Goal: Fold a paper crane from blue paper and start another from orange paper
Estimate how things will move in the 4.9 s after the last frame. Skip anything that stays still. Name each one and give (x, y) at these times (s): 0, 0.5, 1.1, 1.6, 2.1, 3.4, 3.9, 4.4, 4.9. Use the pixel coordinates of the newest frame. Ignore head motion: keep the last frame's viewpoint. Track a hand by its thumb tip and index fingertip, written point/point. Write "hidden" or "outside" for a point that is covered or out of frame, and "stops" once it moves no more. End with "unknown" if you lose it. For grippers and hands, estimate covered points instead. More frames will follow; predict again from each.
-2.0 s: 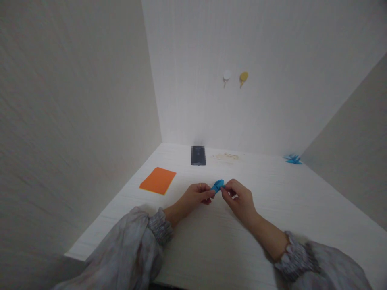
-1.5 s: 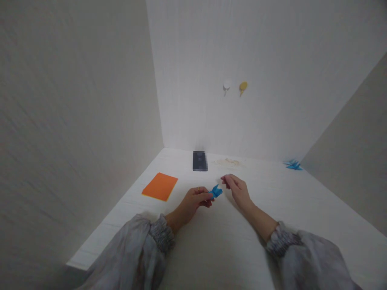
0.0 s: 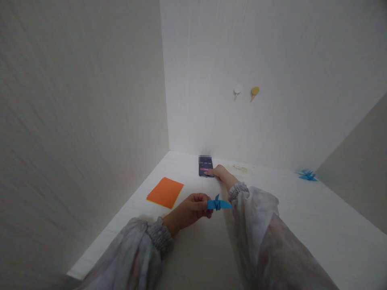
left hand: (207, 203)/(205, 208) (210, 200)/(208, 201) (212, 207)/(208, 210) (210, 203)/(204, 208) (213, 207)/(215, 206) (213, 198)/(214, 204) (213, 201)/(211, 205) stops
right hand: (205, 172)/(213, 173) (214, 168)/(214, 168) (226, 197)/(225, 208) (228, 206)/(229, 211) (229, 203)/(232, 209) (224, 204)/(227, 211) (228, 202)/(230, 208) stops

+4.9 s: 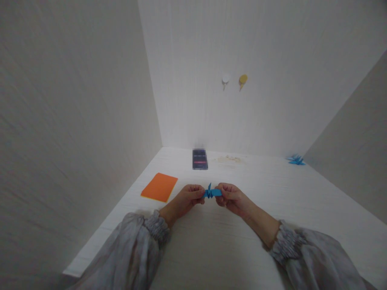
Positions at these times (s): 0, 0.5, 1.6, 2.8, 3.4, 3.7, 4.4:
blue paper crane: (210, 193) (210, 193) (215, 192) (218, 193) (225, 195) (243, 190) (316, 173)
left hand: (206, 191)/(203, 196) (207, 192)/(203, 197) (207, 193)/(206, 197) (213, 203)/(210, 199) (218, 204)/(215, 199) (218, 194)/(217, 194) (233, 191)/(229, 196)
right hand: (221, 190)/(222, 195) (219, 184)/(218, 187) (219, 189)/(219, 186) (221, 193)/(222, 197) (225, 192)/(228, 199) (243, 189)/(244, 194) (322, 173)/(319, 177)

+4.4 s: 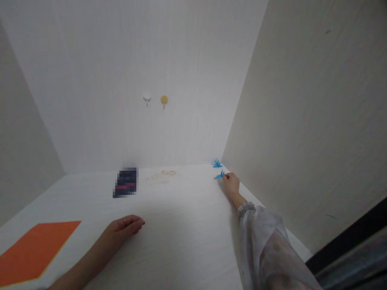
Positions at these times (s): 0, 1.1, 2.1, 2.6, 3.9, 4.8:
blue paper crane: (221, 176) (220, 167) (220, 167) hidden (213, 172) (213, 172)
orange paper sheet: (33, 249) (33, 249) (33, 249) (33, 249) (59, 233) (84, 224)
left hand: (145, 220)/(144, 226) (156, 213)/(151, 224) (159, 211)/(152, 222) (157, 212)/(153, 222) (71, 242)/(66, 230) (68, 243)/(83, 220)
right hand: (224, 174)/(224, 177) (222, 167)/(223, 169) (222, 168)/(223, 168) unknown

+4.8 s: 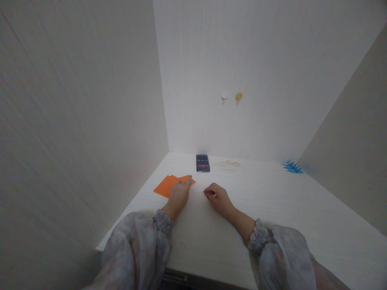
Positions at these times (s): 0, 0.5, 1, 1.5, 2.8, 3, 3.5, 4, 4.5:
orange paper sheet: (180, 183) (220, 194) (220, 194) (218, 198) (218, 198) (219, 200) (221, 198) (223, 197) (226, 205)
left hand: (187, 186)/(191, 176) (211, 199)/(216, 198) (213, 205)/(220, 203) (211, 199)/(211, 197) (216, 206)/(211, 195) (218, 205)/(213, 195) (217, 195)/(211, 186) (218, 194)/(213, 193) (220, 197)/(218, 197)
right hand: (208, 193)/(205, 194) (232, 201)/(227, 200) (229, 205)/(224, 207) (224, 198)/(223, 198) (224, 200)/(225, 201) (224, 203)/(226, 201) (225, 197)/(228, 200) (226, 196)/(225, 193) (224, 197)/(221, 198)

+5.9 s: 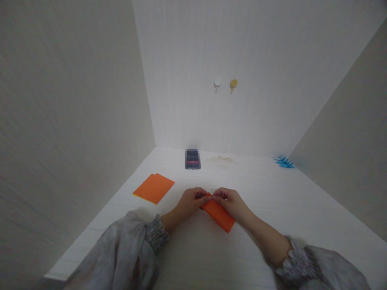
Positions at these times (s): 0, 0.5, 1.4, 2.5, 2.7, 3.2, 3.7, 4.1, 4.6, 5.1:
orange paper sheet: (218, 213) (217, 212) (217, 216) (210, 198) (208, 195) (208, 193) (208, 194) (206, 201) (207, 200) (210, 195)
left hand: (211, 197)/(210, 199) (209, 198)/(209, 197) (211, 202)/(210, 201) (200, 189)/(199, 188) (198, 187)/(198, 186) (198, 185)/(197, 185) (198, 187)/(197, 188) (196, 195)/(197, 195) (196, 195)/(199, 192) (201, 190)/(199, 189)
right hand: (213, 197)/(214, 201) (213, 198)/(212, 203) (210, 202)/(210, 204) (219, 192)/(218, 194) (220, 191)/(219, 189) (223, 189)/(223, 183) (222, 190)/(222, 184) (220, 196)/(217, 191) (220, 194)/(217, 190) (224, 190)/(224, 185)

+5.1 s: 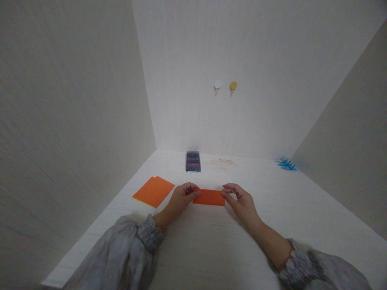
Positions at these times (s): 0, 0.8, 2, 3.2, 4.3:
orange paper sheet: (209, 197) (209, 198) (209, 197) (209, 204) (212, 205)
left hand: (200, 192)/(198, 191) (200, 191)/(199, 189) (201, 190)/(199, 189) (195, 207)/(198, 209) (203, 214)/(209, 214)
right hand: (224, 192)/(223, 186) (224, 193)/(224, 188) (224, 193)/(224, 187) (220, 210)/(219, 213) (221, 213)/(220, 216)

